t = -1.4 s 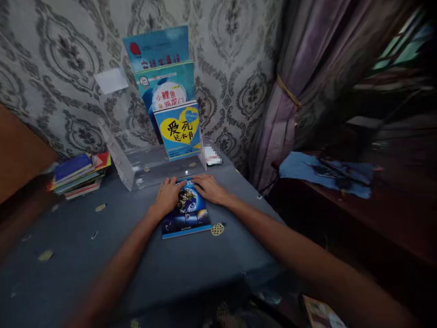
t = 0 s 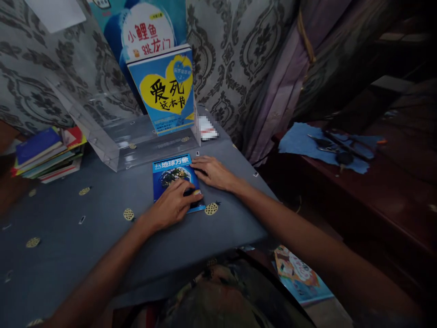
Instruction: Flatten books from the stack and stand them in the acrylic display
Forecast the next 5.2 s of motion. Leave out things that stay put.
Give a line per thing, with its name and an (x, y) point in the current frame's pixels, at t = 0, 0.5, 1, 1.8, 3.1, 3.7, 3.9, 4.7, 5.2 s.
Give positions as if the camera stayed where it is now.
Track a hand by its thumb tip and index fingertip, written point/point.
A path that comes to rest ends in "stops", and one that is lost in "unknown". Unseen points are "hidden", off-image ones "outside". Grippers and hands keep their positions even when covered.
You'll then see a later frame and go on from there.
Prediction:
blue book with Earth cover: (178, 185) (178, 185) (178, 185) (179, 186) (181, 185) (179, 185) (180, 185) (181, 175) (166, 171)
left hand: (189, 198)/(203, 196) (179, 189)/(189, 182) (162, 175)/(158, 162) (155, 167)/(156, 164) (156, 166)/(158, 164) (156, 165)/(158, 164) (156, 165)/(160, 164) (165, 178)/(166, 163) (156, 180)/(154, 179)
right hand: (194, 171)/(187, 167) (191, 174)/(186, 166) (187, 175)/(184, 166) (190, 167)/(188, 156) (188, 165)/(190, 168) (188, 165)/(191, 168) (189, 165)/(192, 168) (194, 155)/(192, 158) (200, 165)/(191, 170)

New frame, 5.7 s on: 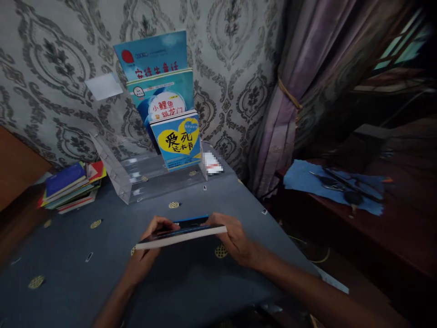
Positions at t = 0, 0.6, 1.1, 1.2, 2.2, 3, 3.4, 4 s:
blue book with Earth cover: (182, 232) (176, 248) (175, 208) (176, 200) (176, 155) (181, 153) (183, 160) (183, 160)
left hand: (165, 233)/(171, 226) (173, 242)/(171, 228) (158, 216)/(160, 207) (156, 208)/(158, 194) (157, 168)/(158, 158) (164, 166)/(163, 160) (167, 169)/(165, 168) (169, 171)/(166, 172)
right hand: (214, 226)/(204, 234) (214, 245)/(202, 254) (211, 203)/(200, 204) (204, 192)/(197, 194) (192, 146)/(191, 147) (195, 143)/(192, 144) (200, 153)/(198, 152) (202, 153)/(199, 152)

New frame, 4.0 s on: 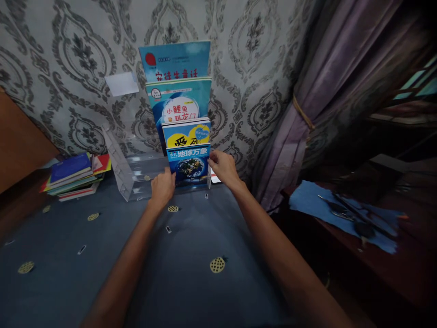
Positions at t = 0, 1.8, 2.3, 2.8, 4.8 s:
blue book with Earth cover: (189, 165) (192, 175) stops
thin indigo notice booklet: (70, 167) (70, 167) (70, 167) (70, 167) (56, 220)
left hand: (174, 174)/(170, 174) (174, 189)/(173, 180) (166, 187)/(167, 181) (95, 185)/(100, 179) (85, 209)/(87, 204)

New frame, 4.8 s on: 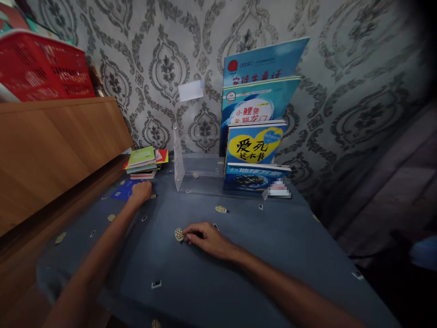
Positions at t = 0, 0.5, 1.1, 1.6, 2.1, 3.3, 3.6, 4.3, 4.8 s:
thin indigo notice booklet: (130, 191) (145, 198) (149, 200) (156, 206) (163, 213) (179, 225) (191, 233) (235, 252) (259, 265)
left hand: (148, 188)/(149, 186) (151, 187)/(147, 183) (153, 192)/(147, 187) (160, 198)/(154, 190) (167, 205)/(162, 195) (175, 216)/(173, 201) (189, 221)/(185, 205) (231, 236)/(231, 214) (256, 255)/(261, 229)
right hand: (187, 235)/(179, 237) (198, 230)/(190, 229) (220, 230)/(211, 229) (220, 229)/(212, 228) (225, 224)/(217, 222) (261, 217)/(252, 212) (260, 217)/(252, 212) (265, 215)/(256, 211) (261, 214)/(252, 210)

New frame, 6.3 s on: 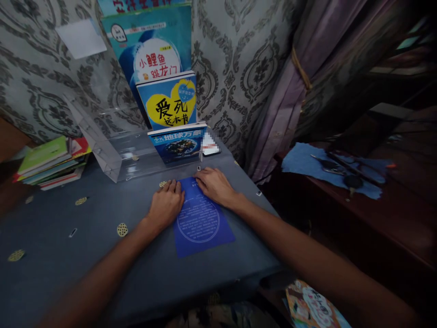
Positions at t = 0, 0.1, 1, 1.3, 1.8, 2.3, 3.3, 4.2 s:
thin indigo notice booklet: (199, 216) (200, 216) (204, 204) (204, 205) (206, 202) (205, 198) stops
left hand: (181, 191)/(180, 184) (182, 191)/(180, 184) (184, 196)/(172, 194) (186, 193)/(177, 196) (192, 195)/(185, 179) (195, 198)/(178, 186) (193, 198)/(178, 187) (192, 223)/(191, 198)
right hand: (197, 179)/(194, 180) (196, 180)/(194, 181) (199, 175)/(197, 175) (196, 181)/(193, 181) (192, 187)/(184, 182) (198, 188)/(189, 183) (226, 213)/(217, 205) (216, 228)/(203, 224)

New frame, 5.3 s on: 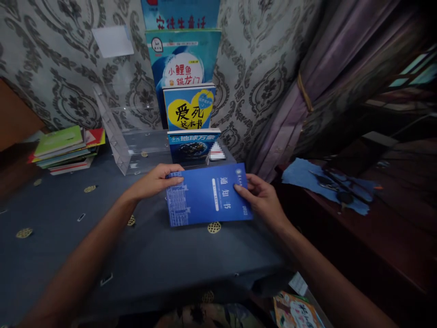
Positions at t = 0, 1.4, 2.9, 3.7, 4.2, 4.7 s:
thin indigo notice booklet: (208, 195) (201, 201) (203, 215) (204, 214) (205, 206) (207, 206)
left hand: (185, 179)/(185, 182) (205, 207)/(201, 187) (194, 197)/(192, 198) (205, 201)/(202, 187) (202, 191)/(195, 183) (199, 192)/(194, 180)
right hand: (234, 183)/(232, 178) (217, 213)/(213, 193) (216, 193)/(209, 187) (207, 197)/(200, 186) (207, 197)/(202, 188) (203, 194)/(200, 182)

